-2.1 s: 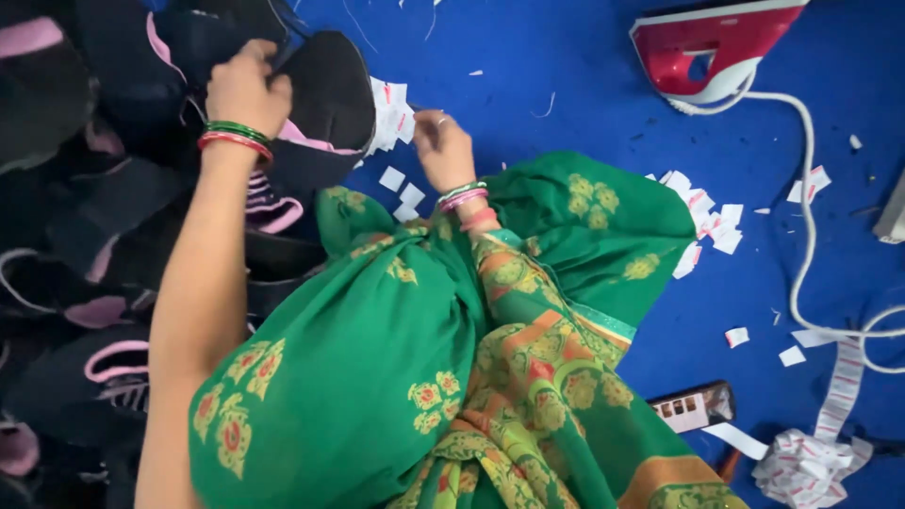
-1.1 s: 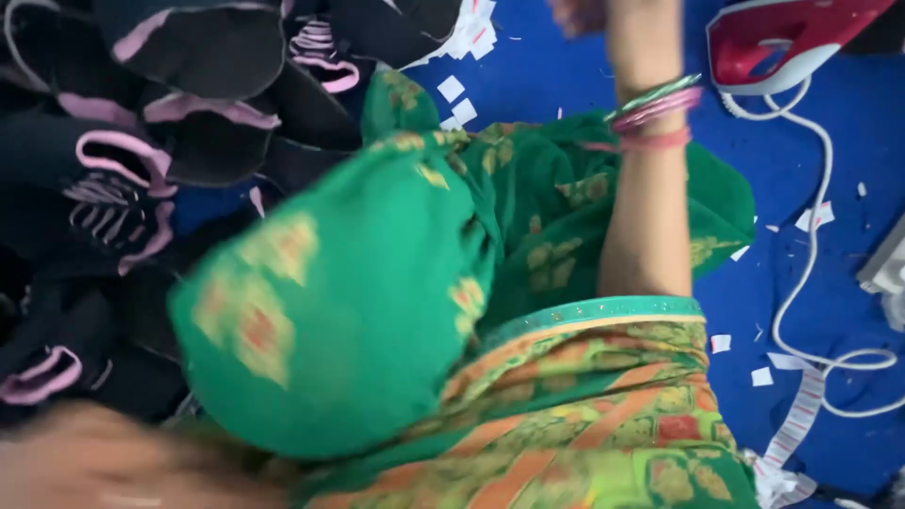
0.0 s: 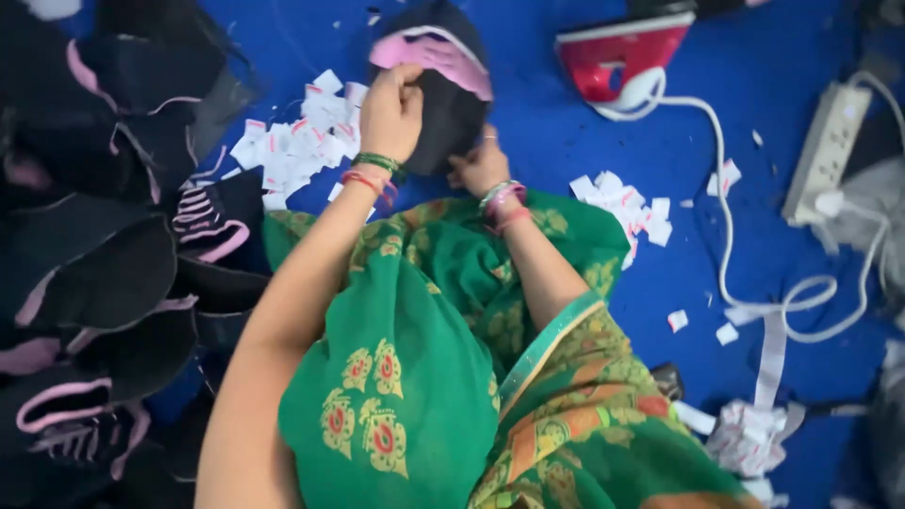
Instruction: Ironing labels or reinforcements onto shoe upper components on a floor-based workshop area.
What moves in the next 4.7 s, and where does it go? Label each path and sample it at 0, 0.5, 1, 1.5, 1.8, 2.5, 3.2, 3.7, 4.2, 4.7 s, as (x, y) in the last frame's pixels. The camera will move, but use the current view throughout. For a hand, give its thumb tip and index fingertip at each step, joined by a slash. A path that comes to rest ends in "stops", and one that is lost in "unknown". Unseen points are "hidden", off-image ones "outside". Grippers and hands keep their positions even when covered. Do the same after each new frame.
red and white clothes iron: (619, 64) (619, 64) (619, 64) (619, 64) (619, 64) (619, 64) (619, 64) (619, 64) (619, 64) (630, 92)
black shoe upper with pink lining: (431, 85) (449, 87) (443, 84) (422, 105) (430, 109) (442, 95) (442, 97) (449, 93) stops
small white label: hidden hidden hidden (559, 160) (444, 142) (452, 73) (446, 67) stops
left hand: (422, 88)/(423, 59) (467, 137)/(456, 85) (458, 143)/(446, 87) (441, 145)/(428, 107) (440, 136)/(445, 128) (443, 72)/(440, 70) (435, 117)/(443, 76) stops
right hand: (453, 158)/(481, 122) (497, 208)/(498, 194) (642, 194)/(657, 190) (570, 159)/(569, 154) (457, 145)/(458, 136) (457, 125)/(457, 77) (458, 122)/(454, 77) (462, 126)/(459, 79) (461, 126)/(456, 78) (622, 140)/(659, 130)

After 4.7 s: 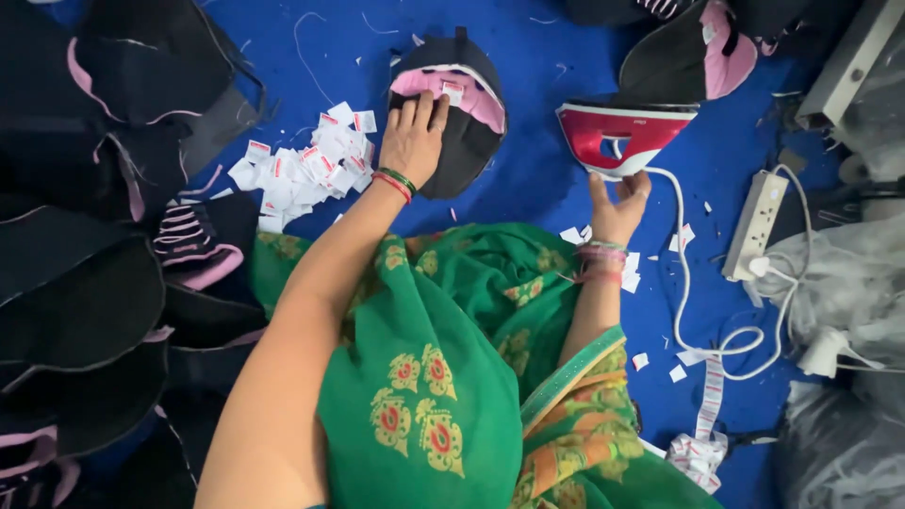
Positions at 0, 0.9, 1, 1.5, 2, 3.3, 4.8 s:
red and white clothes iron: (619, 137) (484, 167) (480, 153) (484, 158) (472, 150) (456, 146) (624, 199)
black shoe upper with pink lining: (448, 113) (439, 111) (444, 113) (441, 106) (430, 102) (436, 116) (486, 136)
left hand: (435, 135)/(443, 99) (433, 129)/(439, 97) (433, 130)/(439, 97) (432, 129)/(436, 94) (422, 162)/(419, 131) (428, 170)/(419, 128) (515, 18)/(530, 13)
right hand: (598, 180)/(628, 176) (483, 154)/(497, 113) (474, 142)/(489, 103) (476, 137)/(490, 103) (465, 126)/(471, 91) (450, 109)/(468, 74) (612, 190)/(627, 173)

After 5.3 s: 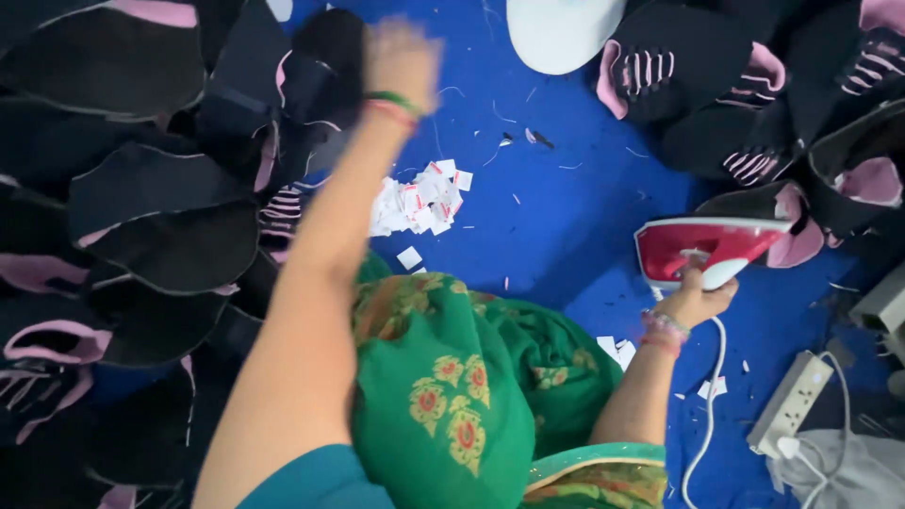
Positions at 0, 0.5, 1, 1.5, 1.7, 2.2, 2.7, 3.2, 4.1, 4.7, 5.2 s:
red and white clothes iron: (703, 250) (681, 248) stops
black shoe upper with pink lining: (322, 71) (551, 126) (530, 208) (551, 204) (527, 199) (536, 192) (541, 189) (539, 190) (526, 190) (524, 186) (519, 186)
left hand: (439, 87)/(447, 43) (535, 95)/(526, 97) (469, 138)/(462, 142) (451, 170)/(448, 153) (449, 170)/(447, 156) (537, 190)/(539, 189) (546, 169)/(545, 166) (539, 171)/(541, 162) (512, 194)/(526, 176) stops
right hand: (682, 266)/(705, 260) (637, 284)/(672, 288) (555, 222)/(569, 207) (559, 232)/(575, 217) (516, 223)/(549, 186) (523, 221)/(529, 194) (527, 224)/(535, 188) (522, 224)/(539, 183) stops

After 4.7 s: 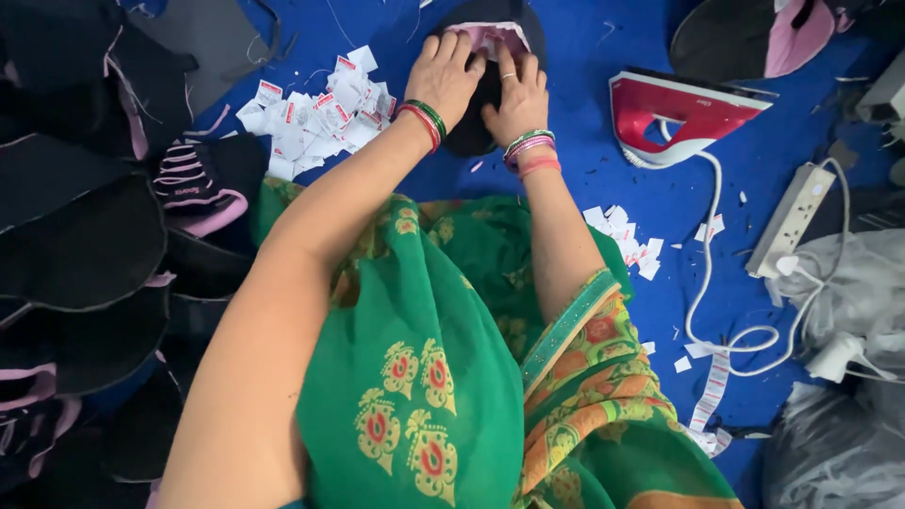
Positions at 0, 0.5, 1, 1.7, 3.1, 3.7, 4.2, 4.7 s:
red and white clothes iron: (679, 120) (679, 120) (681, 118) (545, 99) (514, 100) (509, 82) (530, 120) (501, 71)
black shoe upper with pink lining: (485, 68) (481, 70) (492, 71) (485, 63) (482, 41) (479, 40) (483, 44) (475, 36)
small white label: (493, 45) (488, 45) (482, 28) (482, 28) (482, 28) (482, 28) (482, 28) hidden
left hand: (471, 73)/(479, 49) (468, 78)/(478, 51) (471, 71)/(486, 48) (472, 71)/(480, 52) (441, 74)/outside (448, 77)/(441, 2) (443, 74)/outside (448, 71)/outside
right hand: (491, 107)/(505, 41) (490, 110)/(501, 46) (647, 144)/(682, 144) (501, 100)/(527, 52) (496, 79)/(518, 46) (497, 48)/(529, 15) (510, 85)/(537, 52) (489, 36)/(515, 1)

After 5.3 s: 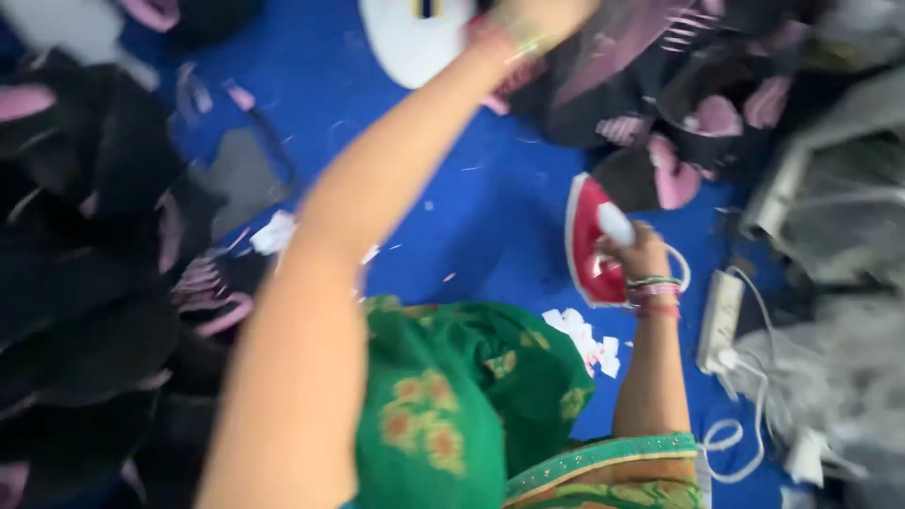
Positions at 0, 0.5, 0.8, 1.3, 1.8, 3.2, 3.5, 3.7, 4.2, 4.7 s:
red and white clothes iron: (600, 243) (636, 202) (632, 208) (635, 184) stops
small white label: hidden hidden hidden hidden hidden (507, 166) (503, 171) (504, 172) (496, 168) (488, 164)
left hand: (562, 56)/(551, 52) (196, 78)/(179, 73) unknown
right hand: (601, 242)/(612, 234) (620, 214)/(647, 200) (608, 239)/(642, 235) (513, 223)/(514, 216) (504, 222)/(531, 197) (475, 230)/(514, 174) (474, 229)/(504, 178) (475, 226)/(512, 173) (477, 232)/(501, 174) (488, 228)/(506, 180)

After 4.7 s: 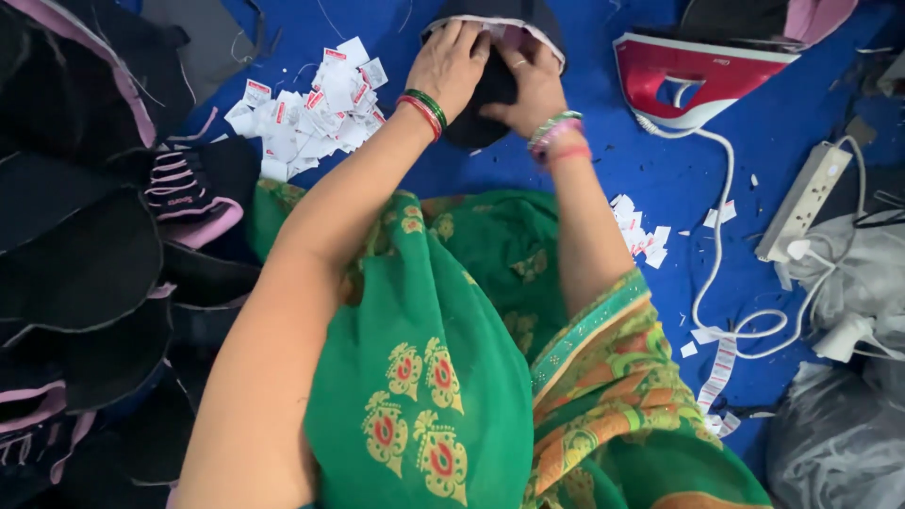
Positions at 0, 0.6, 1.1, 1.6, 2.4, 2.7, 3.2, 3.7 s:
red and white clothes iron: (690, 81) (694, 47) (504, 120) (527, 112) (516, 79) (515, 81) (514, 77) (528, 87)
black shoe upper with pink lining: (491, 64) (495, 51) (485, 43) (487, 46) (480, 36) stops
left hand: (478, 59)/(483, 33) (472, 46)/(479, 15) (466, 48)/(476, 20) (464, 46)/(478, 14) (453, 39)/outside (450, 42)/outside (451, 45)/outside (444, 50)/(458, 29)
right hand: (489, 113)/(516, 41) (678, 75)/(709, 66) (511, 85)/(539, 40) (523, 65)/(557, 29) (506, 30)/outside (501, 36)/outside (500, 38)/outside (503, 57)/(536, 30)

